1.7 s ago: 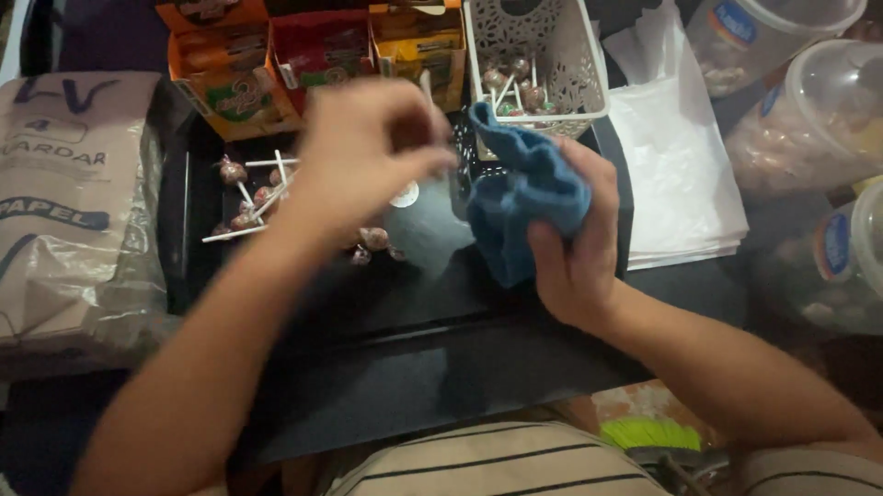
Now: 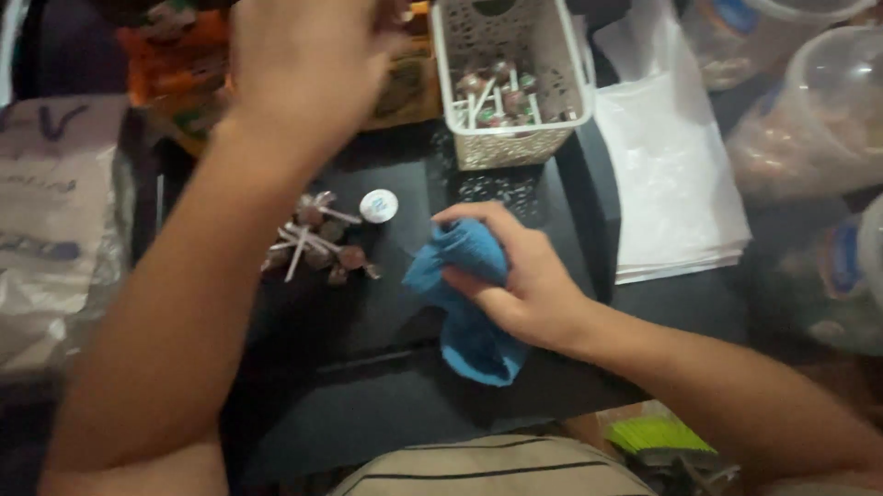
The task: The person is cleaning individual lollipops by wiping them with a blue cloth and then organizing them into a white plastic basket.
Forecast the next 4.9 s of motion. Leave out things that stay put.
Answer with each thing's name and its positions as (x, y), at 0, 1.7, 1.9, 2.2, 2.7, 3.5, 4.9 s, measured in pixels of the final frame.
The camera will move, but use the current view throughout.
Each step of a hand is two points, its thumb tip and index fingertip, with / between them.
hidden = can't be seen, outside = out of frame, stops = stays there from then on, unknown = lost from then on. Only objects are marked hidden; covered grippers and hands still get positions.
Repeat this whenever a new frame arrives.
blue cloth: (466, 292) (465, 298) (469, 295) (474, 296) (470, 302) (470, 298) (451, 319)
right hand: (450, 274)/(442, 224) (455, 261)/(453, 205) (456, 262)/(452, 212) (454, 270)/(450, 221) (449, 277)/(444, 227) (451, 275)/(451, 225) (446, 286)/(445, 275)

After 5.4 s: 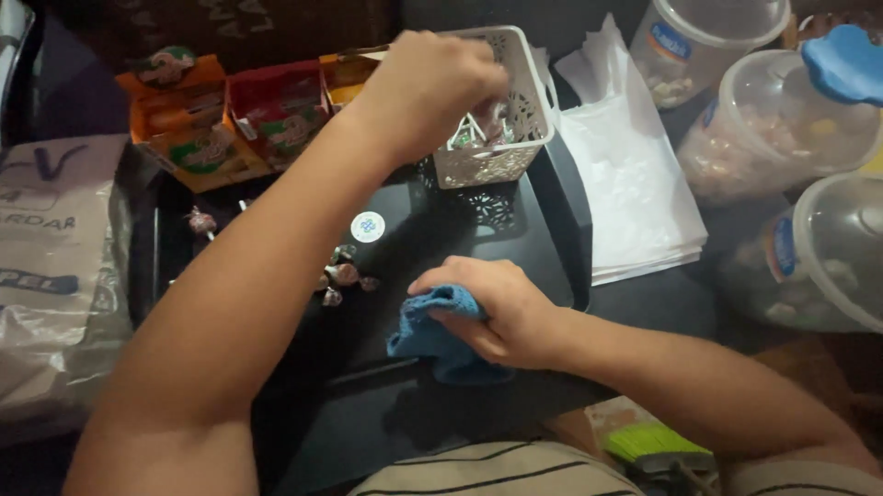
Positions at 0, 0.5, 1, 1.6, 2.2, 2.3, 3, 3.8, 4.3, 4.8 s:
blue cloth: (439, 331) (457, 254) (445, 247) (472, 249) (446, 288) (443, 302) (436, 280) (431, 287) (431, 290) (458, 240)
wrapped lollipop: hidden hidden hidden hidden (424, 197) (436, 209) (389, 289) (478, 91) hidden hidden
left hand: (461, 98)/(474, 111) (278, 196)/(311, 190) (265, 168)/(260, 168) (431, 203)/(419, 219) (427, 220)/(432, 195) (431, 224)/(443, 165) (390, 279)/(367, 273) (491, 73)/(481, 78) (469, 116)/(480, 103) (310, 255)/(319, 261)
right hand: (436, 311)/(417, 291) (456, 248)/(449, 208) (456, 244)/(450, 190) (477, 248)/(488, 202) (435, 295)/(431, 254) (429, 297)/(425, 276) (464, 289)/(448, 282) (469, 305)/(430, 264) (468, 303)/(431, 267) (466, 256)/(457, 206)

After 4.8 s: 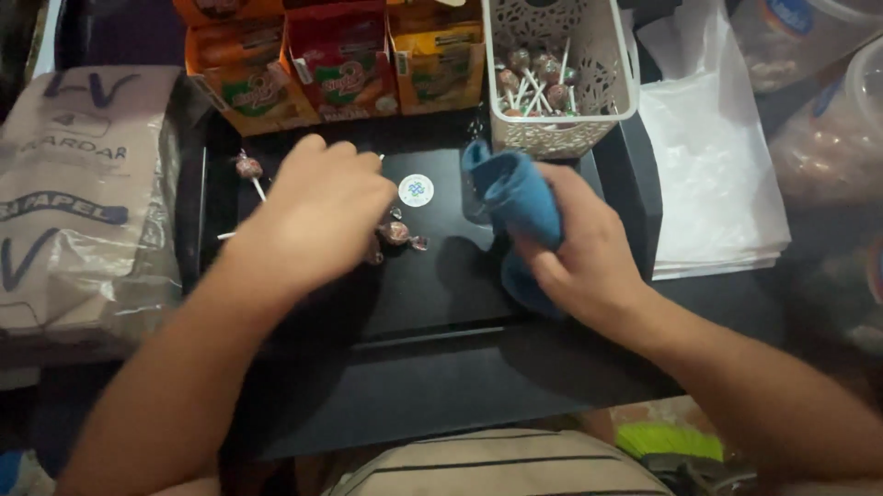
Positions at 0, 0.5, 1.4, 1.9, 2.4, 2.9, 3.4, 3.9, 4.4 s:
blue cloth: (517, 214) (485, 249) (482, 251) (479, 256) (467, 214) (520, 197) (539, 236) (533, 244) (542, 241)
red wrapped lollipop: (395, 233) (408, 185) (456, 22) (555, 99) hidden hidden hidden hidden hidden
wrapped lollipop: hidden hidden hidden hidden hidden (455, 172) (503, 173) (512, 201) (532, 164)
left hand: (357, 213)/(365, 220) (449, 255)/(445, 255) (470, 43)/outside (515, 97)/(571, 107) (352, 189)/(334, 181) (460, 205)/(474, 182) (502, 204)/(509, 202) (481, 219)/(499, 177) (523, 189)/(544, 153)
right hand: (523, 232)/(521, 176) (503, 280)/(485, 206) (506, 276)/(484, 237) (505, 280)/(470, 238) (494, 245)/(463, 190) (545, 260)/(552, 161) (511, 241)/(526, 185) (508, 253)/(530, 151) (525, 221)/(545, 144)

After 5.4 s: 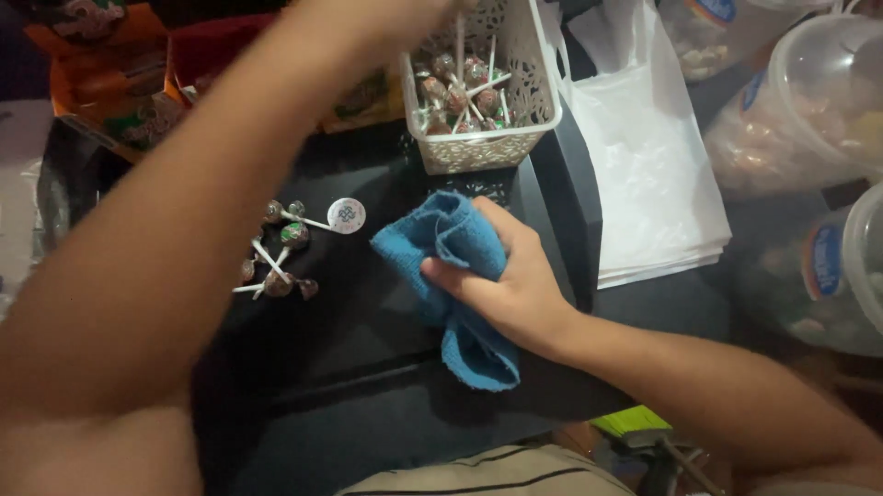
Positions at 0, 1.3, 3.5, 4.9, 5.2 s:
blue cloth: (453, 276) (450, 234) (431, 285) (451, 260) (447, 296)
wrapped lollipop: (273, 212) (273, 212) (273, 212) (423, 259) hidden
left hand: (471, 17)/(474, 27) (249, 207)/(280, 201) (302, 132)/(265, 136) (412, 293)/(414, 270) (410, 289)/(416, 236)
right hand: (428, 265)/(446, 248) (436, 256)/(457, 186) (431, 306)/(445, 284) (456, 301)/(467, 205) (412, 313)/(421, 163)

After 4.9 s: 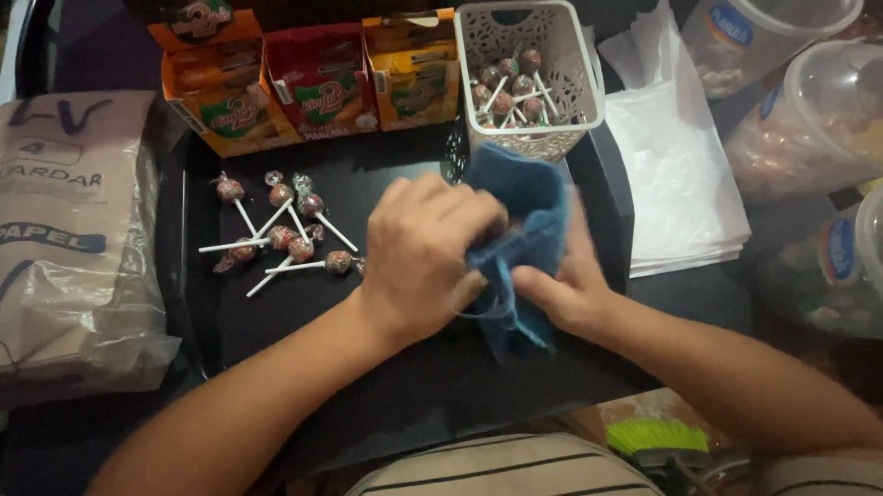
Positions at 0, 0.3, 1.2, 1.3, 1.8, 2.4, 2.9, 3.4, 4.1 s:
blue cloth: (517, 234) (518, 261) (502, 265) (509, 251) (470, 225) (481, 224) (505, 267) (474, 282) (466, 292)
purple wrapped lollipop: (310, 205) (310, 205) (310, 205) (310, 205) (372, 218) (422, 218) (500, 219) (555, 73) hidden
left hand: (493, 254)/(498, 233) (483, 256)/(491, 210) (441, 28)/(444, 40) (370, 59)/(367, 54) (365, 195)/(351, 198) (452, 235)/(447, 252) (489, 222)/(507, 204) (506, 80)/(538, 84) (542, 52)/(545, 57)
right hand: (522, 270)/(533, 187) (494, 270)/(494, 151) (489, 267)/(479, 208) (502, 260)/(503, 216) (467, 244)/(471, 178) (462, 284)/(458, 208) (494, 262)/(487, 230) (469, 294)/(465, 277) (460, 306)/(449, 281)

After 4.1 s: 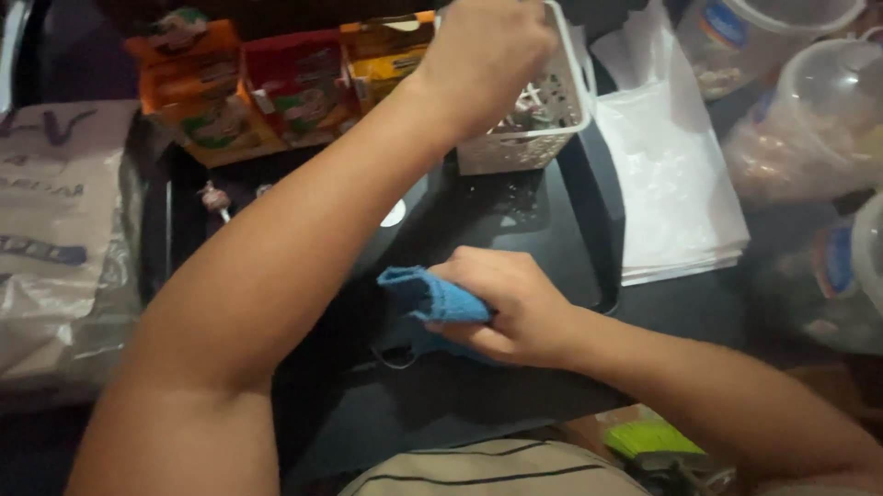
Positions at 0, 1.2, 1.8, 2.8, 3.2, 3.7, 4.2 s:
blue cloth: (439, 306) (486, 269) (440, 305) (457, 238) (450, 248) (478, 265) (475, 309)
orange wrapped lollipop: hidden (459, 229) (500, 75) hidden hidden hidden hidden
brown wrapped lollipop: (263, 210) (263, 210) (263, 210) (263, 210) (361, 186) hidden hidden
left hand: (525, 55)/(528, 60) (458, 237)/(468, 188) (527, 74)/(478, 76) (231, 212)/(230, 209) (388, 204)/(321, 196) (454, 266)/(470, 273) (470, 277)/(497, 285)
right hand: (431, 321)/(422, 294) (468, 287)/(469, 201) (446, 325)/(426, 295) (444, 256)/(460, 187) (442, 268)/(448, 201) (468, 303)/(478, 224) (457, 306)/(458, 288)

